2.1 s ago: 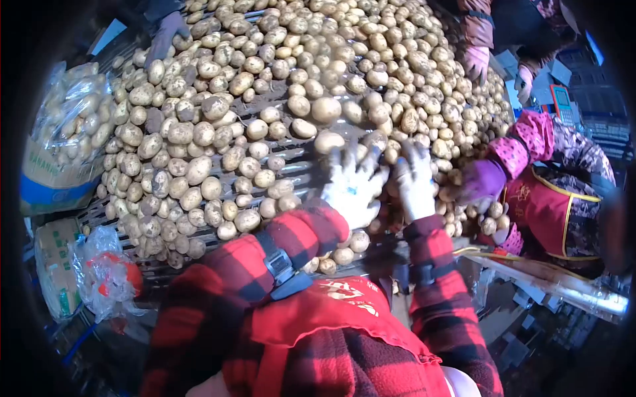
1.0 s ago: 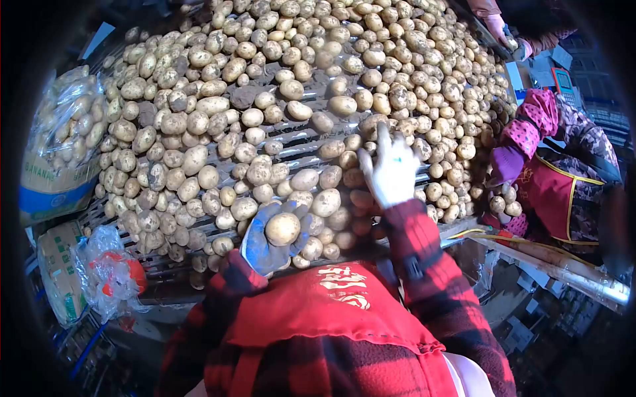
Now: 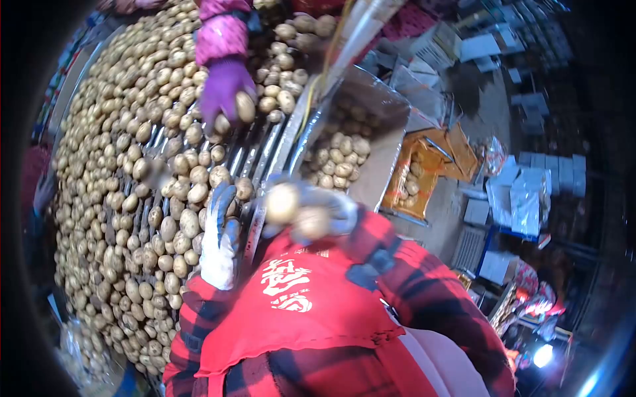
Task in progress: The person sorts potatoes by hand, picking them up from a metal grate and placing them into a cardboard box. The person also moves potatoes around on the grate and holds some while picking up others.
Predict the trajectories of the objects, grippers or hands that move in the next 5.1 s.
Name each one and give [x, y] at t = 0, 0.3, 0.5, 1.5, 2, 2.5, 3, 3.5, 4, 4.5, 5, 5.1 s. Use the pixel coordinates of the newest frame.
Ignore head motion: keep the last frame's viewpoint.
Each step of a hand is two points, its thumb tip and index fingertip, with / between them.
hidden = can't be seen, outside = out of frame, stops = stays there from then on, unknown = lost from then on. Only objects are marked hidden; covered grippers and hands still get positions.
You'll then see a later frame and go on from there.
large round potato: [282, 202] [425, 177] hidden hidden hidden hidden hidden hidden hidden hidden hidden hidden
round pale potato: hidden hidden hidden [230, 296] [237, 238] hidden hidden hidden hidden hidden hidden hidden
oval potato: hidden hidden hidden hidden hidden hidden [212, 154] [417, 177] hidden hidden hidden hidden
left hand: [235, 223]/[232, 192] [255, 231]/[262, 214] [233, 247]/[251, 237] [209, 292]/[220, 277] [211, 292]/[219, 253] [194, 277]/[203, 250] [179, 245]/[152, 238] [161, 190]/[149, 177] [201, 278]/[166, 269] [149, 162]/[127, 146] [138, 228]/[122, 219] [156, 237]/[135, 229]
right hand: [303, 195]/[270, 189] [427, 171]/[418, 165] [370, 153]/[378, 131] [224, 146]/[211, 134] [232, 239]/[224, 218] [215, 147]/[216, 120] [215, 138]/[199, 134] [422, 165]/[416, 162] [227, 240]/[197, 226] [184, 169]/[163, 163] [146, 66]/[142, 52] [128, 105]/[113, 95]

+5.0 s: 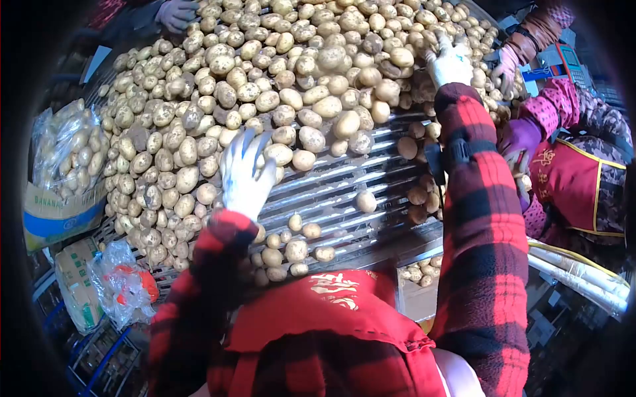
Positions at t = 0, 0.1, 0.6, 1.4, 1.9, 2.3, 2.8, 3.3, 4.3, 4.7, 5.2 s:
handful of small potatoes: hidden hidden hidden hidden hidden hidden [254, 255] [231, 238] [224, 266] [229, 276] [243, 281]
left hand: [271, 162]/[266, 135] [272, 181]/[262, 152] [278, 191]/[278, 168] [334, 226]/[335, 201] [307, 228]/[316, 211] [274, 217]/[291, 208] [247, 236]/[263, 223] [218, 220]/[239, 220] [222, 245]/[230, 249] [229, 258]/[244, 248] [243, 271]/[253, 265]
right hand: [427, 48]/[437, 31] [390, 59]/[391, 30] [385, 50]/[382, 27] [329, 170]/[325, 146] [316, 81]/[329, 71] [327, 112]/[330, 93] [274, 184]/[269, 174] [245, 96]/[240, 93] [311, 215]/[302, 202] [266, 203]/[265, 192] [317, 254]/[307, 230]

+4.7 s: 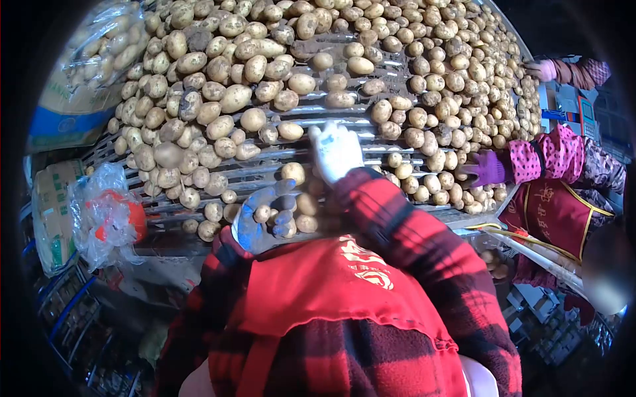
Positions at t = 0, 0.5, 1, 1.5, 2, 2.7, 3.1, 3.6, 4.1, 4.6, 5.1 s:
handful of small potatoes: [264, 214] [281, 222] [279, 222] [257, 230] [267, 227] [347, 195] [448, 236] [484, 269] [498, 284] hidden hidden
small yellow potato: hidden hidden hidden hidden hidden [442, 221] [483, 299] hidden hidden hidden hidden
left hand: [271, 192]/[290, 185] [284, 210]/[298, 206] [271, 203]/[292, 197] [249, 212]/[269, 202] [258, 209]/[278, 201] [349, 163]/[379, 168] [459, 211]/[471, 223] [476, 271]/[490, 263] [440, 261]/[459, 246] [321, 207]/[324, 169] [402, 143]/[402, 117]
right hand: [317, 146]/[320, 134] [374, 204]/[373, 176] [396, 164]/[397, 155] [343, 197]/[337, 182] [341, 201]/[339, 190] [445, 227]/[432, 210] [487, 292]/[489, 287] [469, 241]/[469, 231] [505, 297]/[502, 285] [347, 244]/[346, 224] [363, 202]/[373, 180]

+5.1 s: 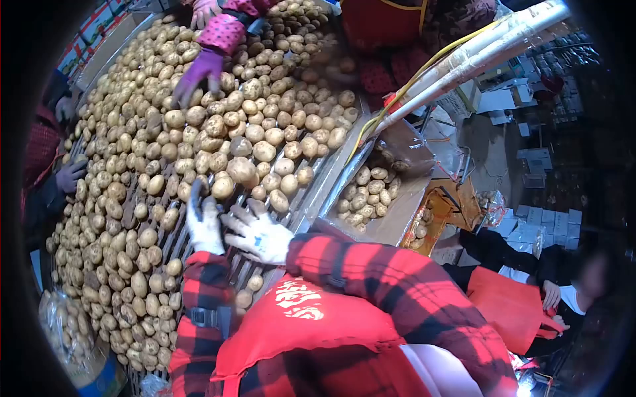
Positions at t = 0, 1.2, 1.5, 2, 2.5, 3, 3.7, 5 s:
left hand: [212, 198]/[198, 182] [206, 222]/[193, 204] [205, 221]/[192, 202] [206, 221]/[193, 203] [204, 221]/[193, 205] [202, 218]/[191, 204] [91, 286]/[81, 291] [130, 345]/[127, 347]
right hand: [246, 254]/[229, 238] [242, 160]/[224, 150] [260, 195]/[245, 190] [183, 177]/[164, 175] [196, 85]/[178, 85] [290, 215]/[280, 196] [290, 209]/[282, 201] [289, 212]/[283, 203]

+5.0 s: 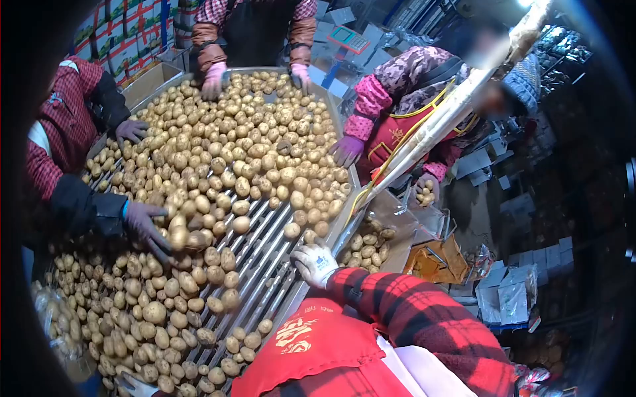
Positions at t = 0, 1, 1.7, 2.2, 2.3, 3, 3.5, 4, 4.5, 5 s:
large oblong potato: hidden hidden hidden [230, 297] [235, 301] [230, 336] [197, 322] [328, 276] [428, 295] hidden
large pale potato: hidden hidden hidden [242, 242] [248, 240] [225, 309] [184, 299] [304, 268] [418, 282] hidden
left hand: [121, 372]/[115, 374] [247, 239]/[233, 217] [159, 311]/[146, 301] [206, 286]/[222, 271] [213, 289]/[226, 276] [222, 334]/[223, 312] [172, 307]/[176, 287] [273, 277]/[282, 265] [286, 281]/[295, 276] [273, 300]/[280, 290]
right hand: [299, 264]/[294, 256] [299, 263]/[292, 254] [230, 227]/[216, 208] [239, 260]/[228, 237] [251, 253]/[244, 230] [157, 251]/[147, 234] [224, 302]/[199, 273] [328, 252]/[301, 251] [439, 279]/[426, 275] [313, 261]/[308, 244]

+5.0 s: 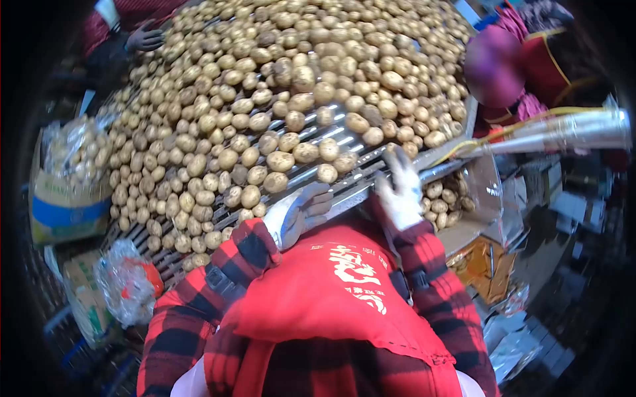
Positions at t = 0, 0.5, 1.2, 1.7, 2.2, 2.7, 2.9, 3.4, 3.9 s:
speckled potato: hidden [309, 70] [438, 198] hidden hidden hidden hidden hidden hidden
round tan potato: hidden hidden hidden hidden [363, 129] [377, 181] [454, 217] hidden hidden
dirt-spotted potato: hidden hidden hidden hidden hidden [361, 158] [449, 193] hidden hidden
left hand: [309, 193]/[325, 188] [264, 194]/[285, 191] [306, 189]/[311, 165] [315, 194]/[321, 167] [313, 118]/[322, 103] [323, 170]/[335, 154] [237, 174]/[246, 157] [270, 82]/[273, 64] [303, 86]/[299, 68]
right hand: [380, 178]/[385, 156] [305, 63]/[306, 60] [447, 190]/[443, 181] [327, 105]/[313, 84] [371, 112]/[354, 110] [375, 159]/[364, 142] [458, 193]/[456, 177] [323, 109]/[324, 82] [322, 50]/[326, 30]

